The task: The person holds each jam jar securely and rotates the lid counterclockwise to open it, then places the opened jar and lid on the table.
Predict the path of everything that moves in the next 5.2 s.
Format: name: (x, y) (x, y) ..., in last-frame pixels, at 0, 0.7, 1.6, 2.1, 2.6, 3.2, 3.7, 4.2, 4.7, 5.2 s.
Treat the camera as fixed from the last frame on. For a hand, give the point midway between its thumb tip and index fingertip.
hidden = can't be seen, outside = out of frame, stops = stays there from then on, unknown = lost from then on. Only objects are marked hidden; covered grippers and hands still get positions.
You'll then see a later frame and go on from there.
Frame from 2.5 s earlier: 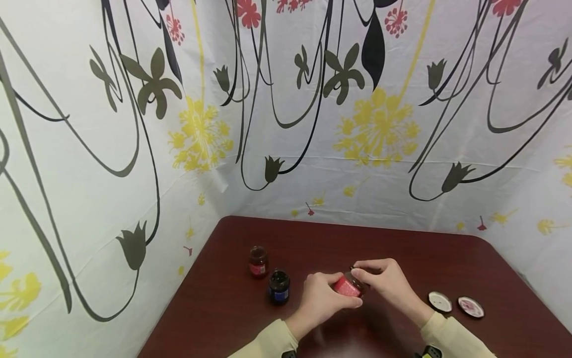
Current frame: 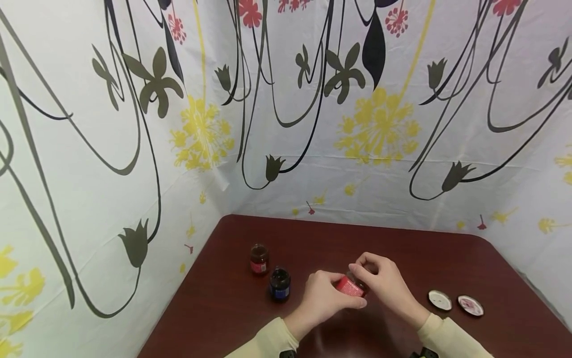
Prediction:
clear glass jar with red label: (351, 285) (350, 285) (346, 291) (344, 292) (342, 293) (341, 294) (342, 295) (341, 298) stops
black jar lid with white inside: (360, 275) (358, 275) (355, 282) (354, 282) (353, 282) (353, 285) (354, 286) (353, 289) stops
left hand: (366, 294) (366, 294) (362, 298) (361, 300) (358, 299) (357, 299) (357, 300) (357, 302) (355, 305) (354, 307)
right hand: (358, 269) (357, 268) (356, 277) (355, 279) (354, 274) (353, 277) (353, 280) (354, 281) (354, 283) (353, 286)

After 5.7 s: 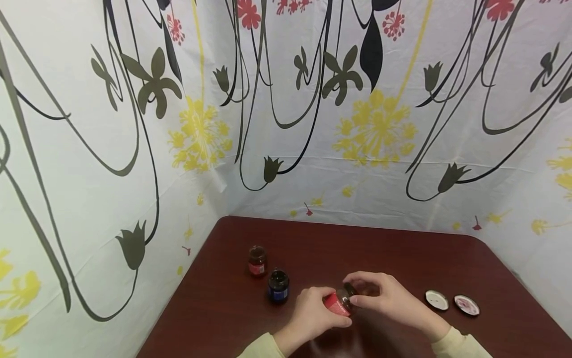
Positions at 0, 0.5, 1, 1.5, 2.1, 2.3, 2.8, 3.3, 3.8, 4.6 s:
clear glass jar with red label: (337, 303) (336, 304) (334, 301) (330, 293) (319, 280) (317, 278) (318, 277) (317, 271) stops
black jar lid with white inside: (350, 293) (350, 294) (360, 297) (372, 308) (380, 319) (384, 320) (396, 322) (407, 326) (412, 327) (414, 330)
left hand: (351, 310) (348, 311) (343, 308) (339, 299) (331, 286) (329, 284) (329, 280) (328, 274) stops
right hand: (353, 291) (354, 295) (362, 299) (375, 309) (390, 318) (395, 320) (410, 328) (419, 333) (425, 337) (416, 332)

